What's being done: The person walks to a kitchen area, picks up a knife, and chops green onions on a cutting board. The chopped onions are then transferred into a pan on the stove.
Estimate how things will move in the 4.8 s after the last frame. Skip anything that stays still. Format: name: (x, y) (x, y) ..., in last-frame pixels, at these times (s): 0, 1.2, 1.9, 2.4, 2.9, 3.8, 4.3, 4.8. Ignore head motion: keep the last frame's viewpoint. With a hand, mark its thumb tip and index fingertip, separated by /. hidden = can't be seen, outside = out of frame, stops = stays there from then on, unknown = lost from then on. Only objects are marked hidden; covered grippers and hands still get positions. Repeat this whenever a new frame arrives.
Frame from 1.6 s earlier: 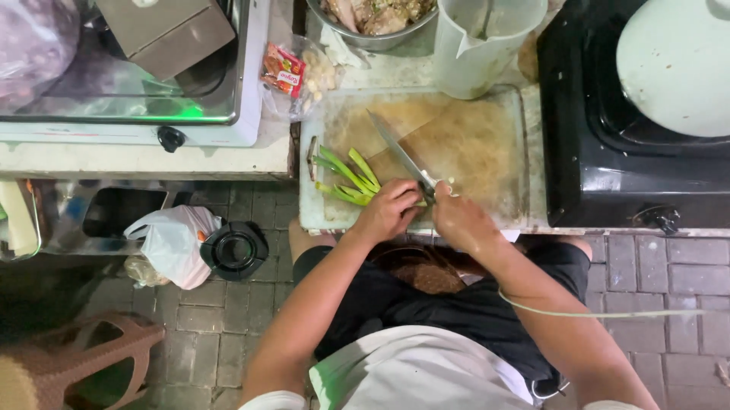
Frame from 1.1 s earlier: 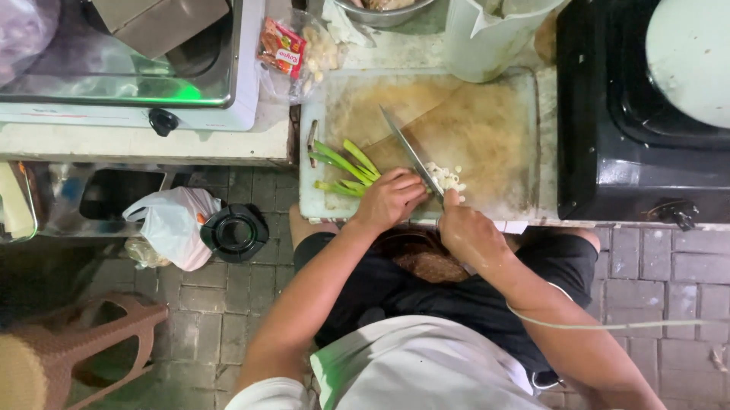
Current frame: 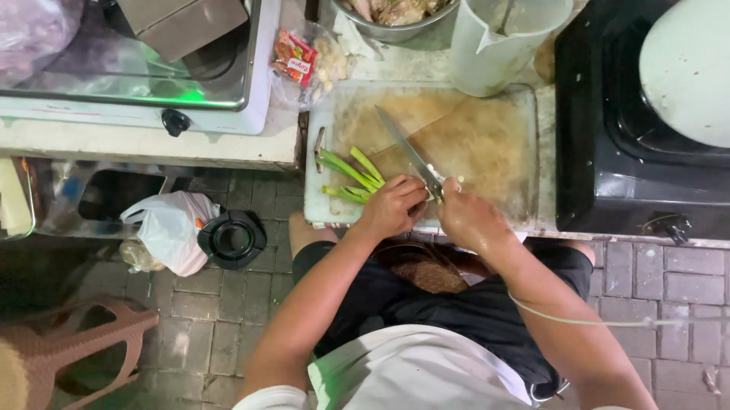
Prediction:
right hand: (444, 206)/(452, 198) (438, 206)/(441, 197) (439, 206)/(441, 196) (446, 219)/(446, 213) (448, 221)/(452, 211) (438, 213)/(441, 210) (444, 218)/(446, 212) (438, 204)/(441, 198)

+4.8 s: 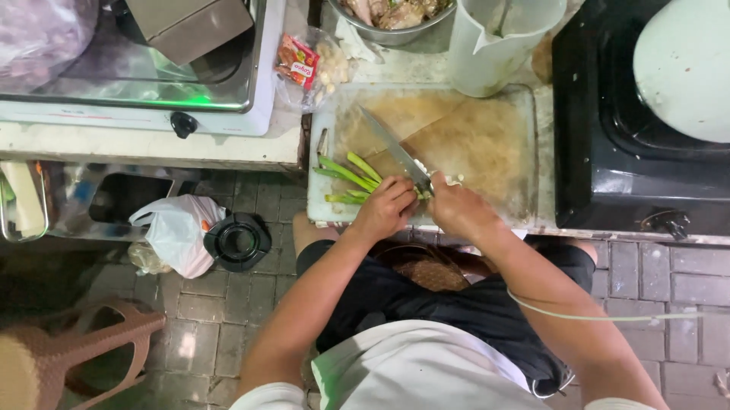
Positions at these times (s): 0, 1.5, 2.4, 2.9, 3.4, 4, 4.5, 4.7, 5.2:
kitchen knife: (405, 158) (403, 171) (394, 161) (397, 166) (399, 166) (392, 164) (439, 164) stops
bunch of green onions: (364, 184) (360, 185) (360, 182) (356, 180) (359, 181) (360, 185) (388, 183) stops
left hand: (416, 200)/(417, 199) (411, 197)/(412, 197) (406, 200)/(409, 198) (408, 193)/(406, 197) (410, 195)/(409, 198) (408, 198)/(410, 199) (440, 199)/(445, 198) (442, 201)/(447, 197) (439, 197)/(438, 192)
right hand: (435, 199)/(438, 194) (433, 216)/(438, 210) (426, 203)/(432, 201) (430, 214)/(435, 207) (429, 205)/(434, 199) (428, 208)/(429, 205) (465, 208)/(476, 204) (461, 205)/(472, 203) (467, 210)/(482, 207)

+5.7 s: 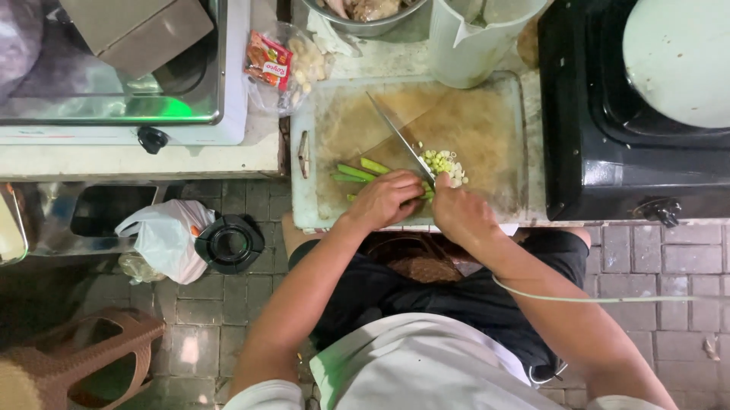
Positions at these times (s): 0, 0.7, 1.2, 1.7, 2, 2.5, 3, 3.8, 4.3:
kitchen knife: (408, 148) (409, 150) (408, 153) (410, 162) (409, 153) (403, 151) (404, 157) (399, 155) (401, 166)
bunch of green onions: (372, 178) (372, 179) (373, 177) (371, 177) (373, 178) (373, 178) (370, 178) (371, 178) (391, 190)
left hand: (421, 202)/(422, 198) (423, 201)/(425, 196) (423, 199)/(421, 196) (423, 196)/(421, 194) (425, 199)/(422, 197) (421, 201)/(421, 195) (420, 197)/(418, 195) (415, 205)/(416, 197) (411, 207)/(401, 172)
right hand: (445, 190)/(447, 192) (437, 193)/(448, 190) (436, 205)/(444, 201) (440, 215)/(448, 210) (436, 200)/(445, 192) (430, 199)/(440, 190) (437, 213)/(443, 208) (431, 196)/(436, 203) (427, 217)/(434, 209)

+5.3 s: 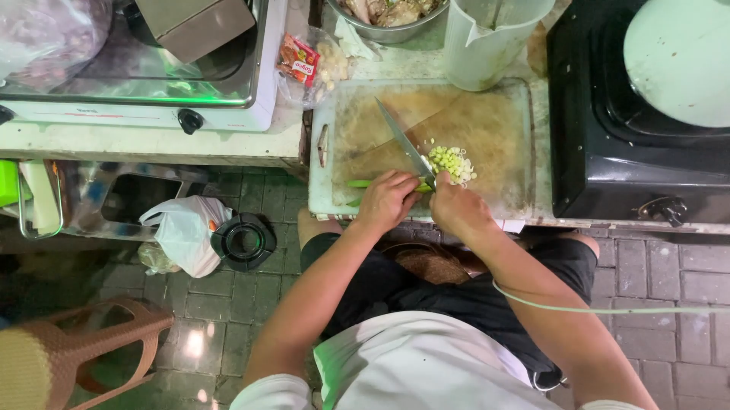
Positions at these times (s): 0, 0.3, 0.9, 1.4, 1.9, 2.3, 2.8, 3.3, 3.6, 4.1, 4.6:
right hand: (436, 196)/(442, 191) (451, 203)/(451, 200) (432, 191)/(437, 189) (439, 201)/(442, 199) (445, 207)/(447, 203) (431, 198)/(439, 194) (432, 194)/(435, 192) (425, 176)/(439, 195) (440, 205)/(445, 201) (437, 198)/(440, 190) (433, 205)/(436, 204)

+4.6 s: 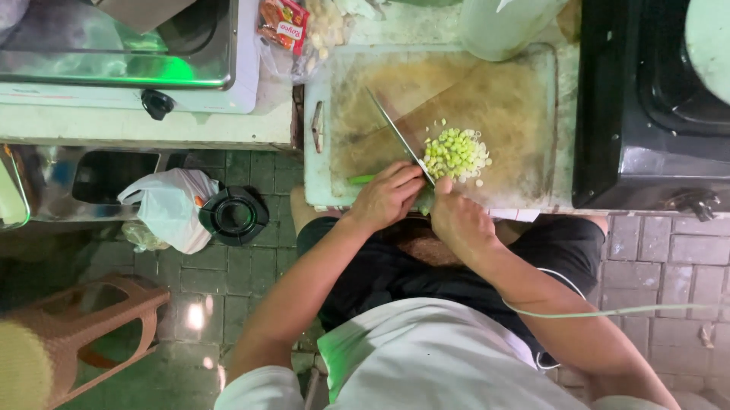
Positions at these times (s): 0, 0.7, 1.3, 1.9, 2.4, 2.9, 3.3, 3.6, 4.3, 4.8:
kitchen knife: (407, 146) (405, 147) (400, 139) (403, 150) (405, 158) (400, 155) (392, 154) (399, 156) (396, 157) (386, 150)
bunch of green onions: (370, 179) (370, 183) (369, 179) (366, 182) (360, 189) (359, 194) (357, 190) (411, 192) (408, 189) (407, 186)
left hand: (421, 188)/(422, 187) (420, 194)/(422, 192) (420, 193)/(420, 188) (417, 197)/(420, 187) (417, 199)/(416, 191) (414, 201)/(415, 195) (409, 199)/(417, 193) (412, 197)/(413, 193) (406, 197)/(408, 192) (405, 192)/(406, 188)
right hand: (446, 204)/(448, 200) (451, 206)/(444, 204) (440, 197)/(438, 193) (448, 204)/(444, 201) (445, 187)/(446, 196) (439, 199)/(438, 194) (435, 204)/(432, 207) (441, 203)/(436, 194) (437, 200)/(434, 187) (427, 192)/(426, 185)

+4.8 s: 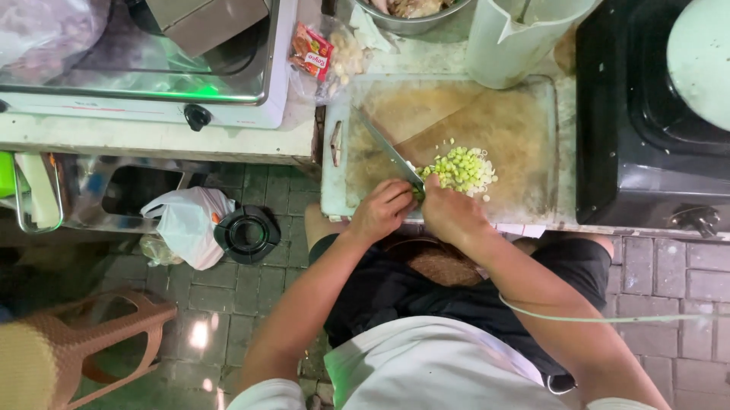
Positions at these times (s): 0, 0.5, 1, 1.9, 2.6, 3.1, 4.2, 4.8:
kitchen knife: (398, 161) (393, 161) (397, 169) (445, 160) (432, 159) (430, 158) (422, 151) (420, 152)
bunch of green onions: (416, 194) (413, 194) (428, 196) (453, 199) (446, 191) (443, 189) hidden hidden
left hand: (415, 199)/(416, 196) (414, 203)/(414, 200) (413, 201)/(413, 199) (447, 192)/(445, 189) (446, 187)/(443, 189) (439, 186)/(440, 187) (434, 189)/(431, 190) (428, 195)/(432, 189)
right hand: (435, 199)/(434, 194) (430, 198)/(437, 205) (435, 204)/(440, 213) (474, 201)/(485, 194) (454, 205)/(466, 208) (454, 210)/(465, 211) (446, 201)/(456, 199) (441, 200)/(450, 195)

